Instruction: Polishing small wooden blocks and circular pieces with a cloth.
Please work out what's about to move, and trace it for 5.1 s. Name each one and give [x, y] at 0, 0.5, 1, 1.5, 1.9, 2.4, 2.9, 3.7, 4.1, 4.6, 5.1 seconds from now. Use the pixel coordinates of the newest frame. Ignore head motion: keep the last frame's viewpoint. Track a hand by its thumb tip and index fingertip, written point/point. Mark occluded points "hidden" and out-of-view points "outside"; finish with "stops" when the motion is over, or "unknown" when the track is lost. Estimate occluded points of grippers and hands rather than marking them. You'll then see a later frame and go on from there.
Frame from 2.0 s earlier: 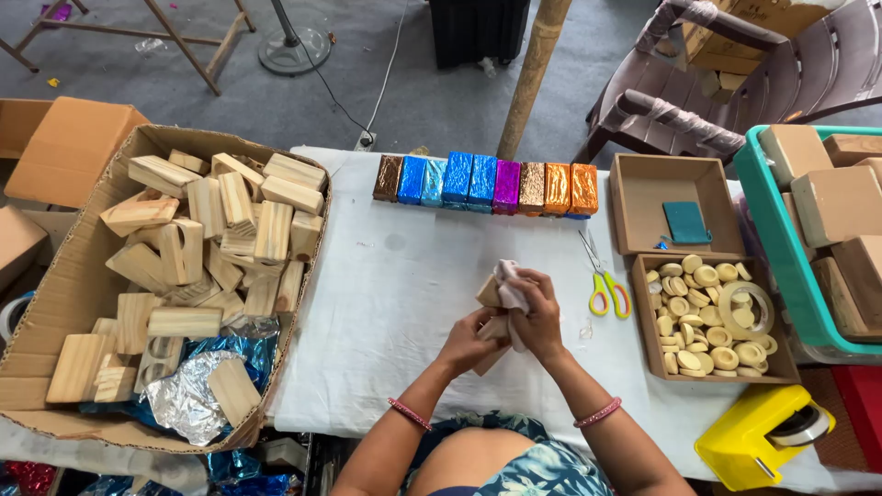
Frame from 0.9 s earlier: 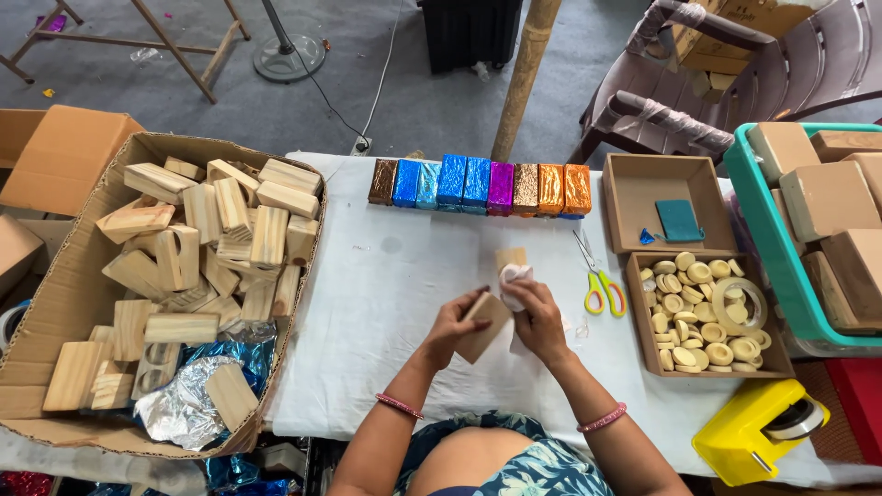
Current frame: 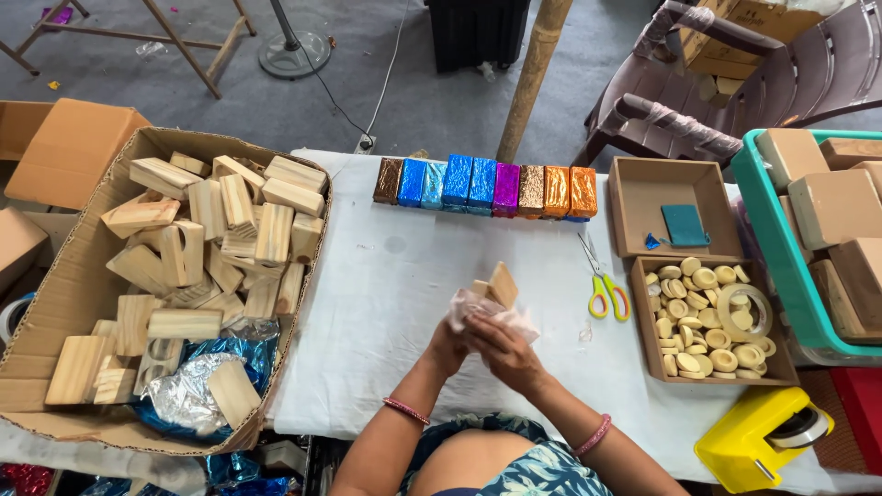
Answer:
wooden box with swivel lid: [492, 292] [480, 308] [475, 305] [468, 301] [481, 307] [480, 308] [480, 297] [477, 310] [477, 308] [475, 287] [490, 309]
pale pink cloth: [492, 316] [497, 341] [508, 332] [485, 369] [508, 292] [513, 317] [491, 316] [485, 320] [482, 313] [475, 327] [525, 292]
left hand: [464, 303]/[486, 303] [473, 296]/[486, 287] [464, 296]/[479, 286] [453, 296]/[465, 283] [467, 296]/[485, 289] [464, 295]/[483, 292] [472, 300]/[495, 290] [466, 293]/[499, 288] [464, 298]/[479, 280] [455, 288]/[472, 269] [475, 297]/[502, 310]
right hand: [482, 343]/[463, 331] [497, 325]/[489, 303] [491, 338]/[483, 319] [483, 347]/[478, 339] [503, 307]/[518, 269] [528, 292]/[523, 283] [493, 313]/[503, 265] [483, 318]/[501, 274] [488, 317]/[503, 277] [469, 338]/[488, 294] [504, 299]/[506, 273]

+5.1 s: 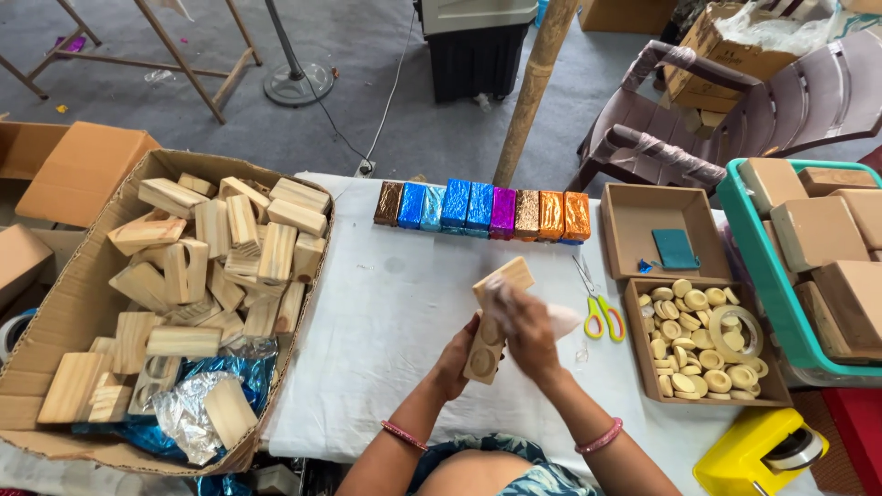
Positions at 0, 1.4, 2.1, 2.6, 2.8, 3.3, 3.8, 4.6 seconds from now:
wooden box with swivel lid: [489, 328] [449, 302] [479, 351] [460, 305] [455, 295] [483, 297] [482, 328] [488, 351]
pale pink cloth: [524, 310] [484, 349] [522, 314] [483, 341] [480, 324] [480, 364] [498, 380] [510, 306]
left hand: [474, 315]/[501, 329] [425, 298]/[438, 280] [478, 325]/[496, 320] [442, 309]/[478, 310] [440, 304]/[472, 305] [468, 316]/[493, 317] [471, 321]/[477, 300] [490, 345]/[498, 318]
right hand: [503, 317]/[505, 292] [476, 369]/[457, 357] [525, 288]/[539, 271] [472, 365]/[471, 348] [464, 362]/[468, 332] [493, 333]/[489, 317] [490, 337]/[485, 330] [500, 321]/[511, 287]

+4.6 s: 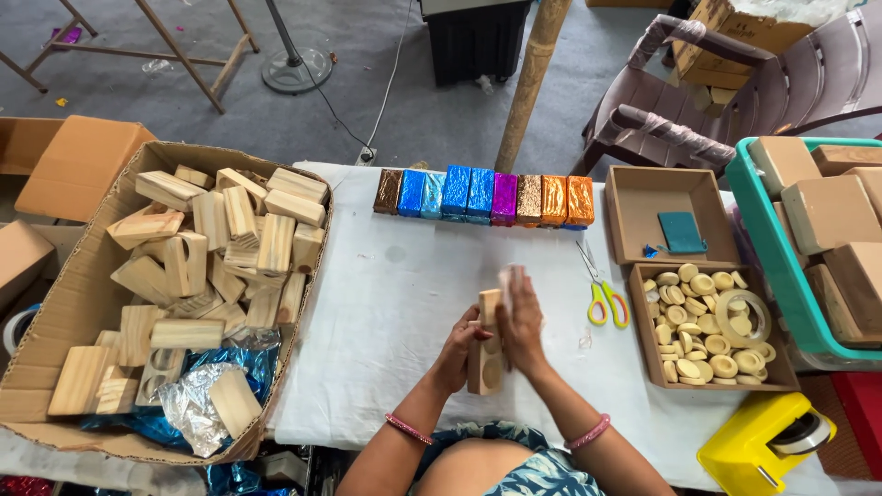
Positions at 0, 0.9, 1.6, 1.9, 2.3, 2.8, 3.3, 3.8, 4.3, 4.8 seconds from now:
wooden box with swivel lid: [487, 339] [490, 281] [475, 285] [497, 296] [478, 317] [484, 349] [498, 350] [487, 308] [456, 291] [477, 303]
pale pink cloth: [509, 293] [472, 310] [470, 328] [479, 310] [493, 339] [485, 320] [538, 356] [516, 331] [480, 338] [495, 344]
left hand: [489, 333]/[497, 306] [446, 299]/[476, 284] [447, 294]/[469, 281] [466, 306]/[487, 296] [468, 308]/[476, 298] [490, 330]/[497, 315] [494, 349]/[511, 325] [470, 315]/[450, 309] [441, 301]/[466, 298] [468, 312]/[479, 301]
right hand: [499, 309]/[509, 274] [457, 344]/[466, 296] [467, 344]/[469, 317] [475, 327]/[473, 300] [488, 362]/[476, 354] [495, 338]/[494, 313] [532, 290]/[523, 286] [495, 327]/[528, 314] [474, 360]/[475, 338] [485, 339]/[479, 318]

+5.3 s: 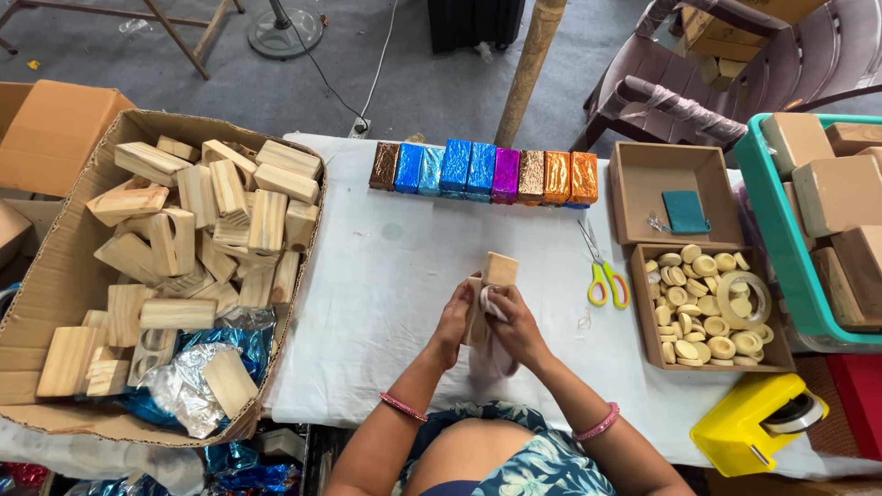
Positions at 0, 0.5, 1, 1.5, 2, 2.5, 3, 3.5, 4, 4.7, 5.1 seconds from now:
wooden box with swivel lid: [487, 293] [471, 294] [456, 307] [456, 306] [456, 306] [454, 306] [454, 306] [451, 308] [454, 300] [504, 272] [507, 279]
pale pink cloth: [493, 324] [498, 332] [577, 290] stops
small round wooden piece: hidden hidden hidden hidden hidden hidden hidden hidden [591, 308] [509, 301] [506, 308]
left hand: [467, 288]/[482, 275] [456, 288]/[466, 277] [450, 296]/[458, 296] [448, 296]/[455, 301] [449, 295]/[456, 300] [447, 295]/[454, 300] [445, 294]/[456, 301] [442, 295]/[453, 304] [436, 287]/[461, 297] [478, 268]/[512, 268] [513, 305]/[504, 266]
right hand: [493, 319]/[481, 297] [489, 319]/[484, 296] [674, 305]/[691, 294] [669, 300]/[668, 282] [670, 303]/[679, 294] [676, 288]/[679, 281] [669, 314]/[657, 289] [665, 288]/[662, 281] [583, 311]/[585, 300] [519, 306]/[521, 300] [572, 318]/[571, 304]

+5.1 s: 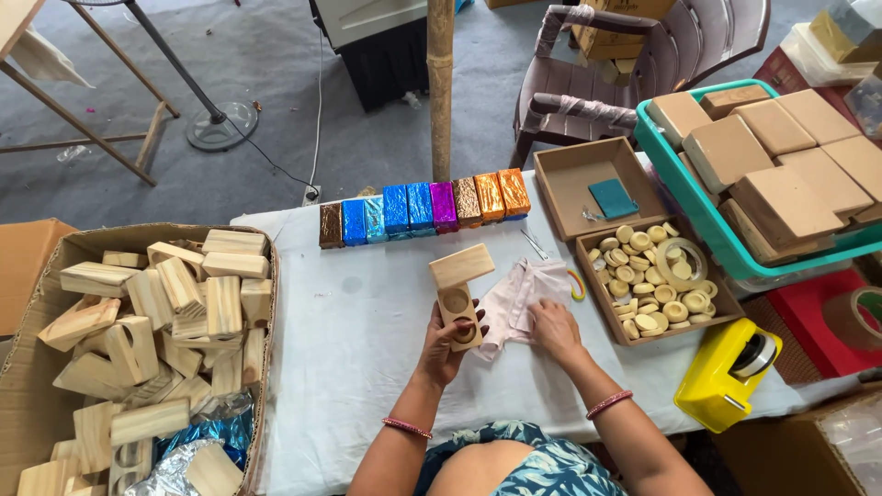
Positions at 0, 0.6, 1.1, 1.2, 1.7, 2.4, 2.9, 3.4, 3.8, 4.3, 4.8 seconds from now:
wooden box with swivel lid: [459, 303] [476, 310] [467, 308] [470, 307] [469, 311] [466, 283] [444, 283] [463, 280] [449, 310] stops
pale pink cloth: [518, 302] [518, 302] [518, 311] [529, 304] [496, 287] [474, 323] [475, 324] [471, 324] [507, 308] [474, 335] [468, 325]
small round wooden piece: [464, 331] [477, 334] [466, 334] [469, 333] [471, 337] hidden hidden hidden [448, 338] hidden hidden
small round wooden piece: [516, 311] [476, 299] [464, 304] [466, 303] [467, 304] [454, 299] [445, 296] [445, 303] [446, 308] hidden hidden
left hand: [469, 326]/[454, 292] [464, 309]/[473, 291] [458, 305]/[467, 295] [451, 300]/[469, 294] [445, 303]/[472, 296] [436, 303]/[472, 299] [426, 301]/[453, 289] [443, 308]/[468, 293] [419, 303]/[451, 298] [413, 298]/[458, 293] [439, 313]/[456, 291]
right hand: [535, 324]/[531, 311] [474, 313]/[483, 290] [511, 293]/[514, 284] [494, 321]/[493, 296] [493, 312]/[489, 278] [460, 361]/[449, 332] [450, 350]/[451, 314] [454, 359]/[445, 323] [498, 315]/[495, 288] [486, 353]/[469, 330] [444, 358]/[434, 324]

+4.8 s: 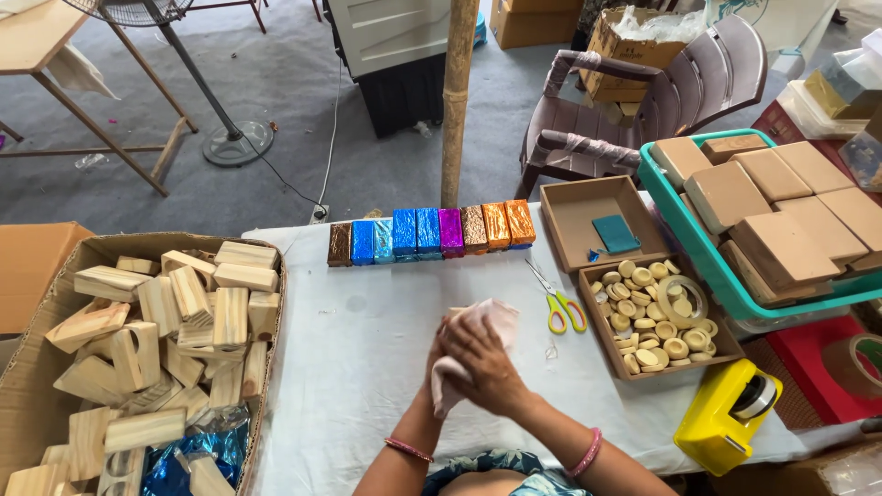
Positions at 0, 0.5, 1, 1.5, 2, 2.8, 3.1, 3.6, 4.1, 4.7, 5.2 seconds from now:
wooden box with swivel lid: [453, 331] [466, 338] [477, 370] [483, 368] [446, 330] [480, 367] [450, 325] [480, 365] [467, 341] [465, 347] [476, 367]
pale pink cloth: [473, 343] [482, 348] [493, 338] [503, 347] [465, 374] [485, 333] [471, 371] [492, 333] [477, 336] [491, 326] [482, 336]
left hand: [444, 330]/[461, 310] [462, 335]/[479, 326] [462, 331]/[485, 328] [485, 342]/[496, 335] [433, 320]/[440, 316] [475, 338]/[474, 309] [445, 320]/[437, 303] [485, 356]/[486, 324] [461, 328]/[465, 314] [450, 322]/[466, 309] [461, 329]/[474, 317]
right hand: [447, 375]/[439, 341] [491, 331]/[489, 298] [482, 338]/[484, 307] [499, 317]/[476, 317] [466, 355]/[467, 330] [490, 333]/[495, 299] [470, 357]/[474, 324] [502, 325]/[501, 295] [480, 342]/[472, 310] [475, 349]/[466, 318] [479, 333]/[476, 308]

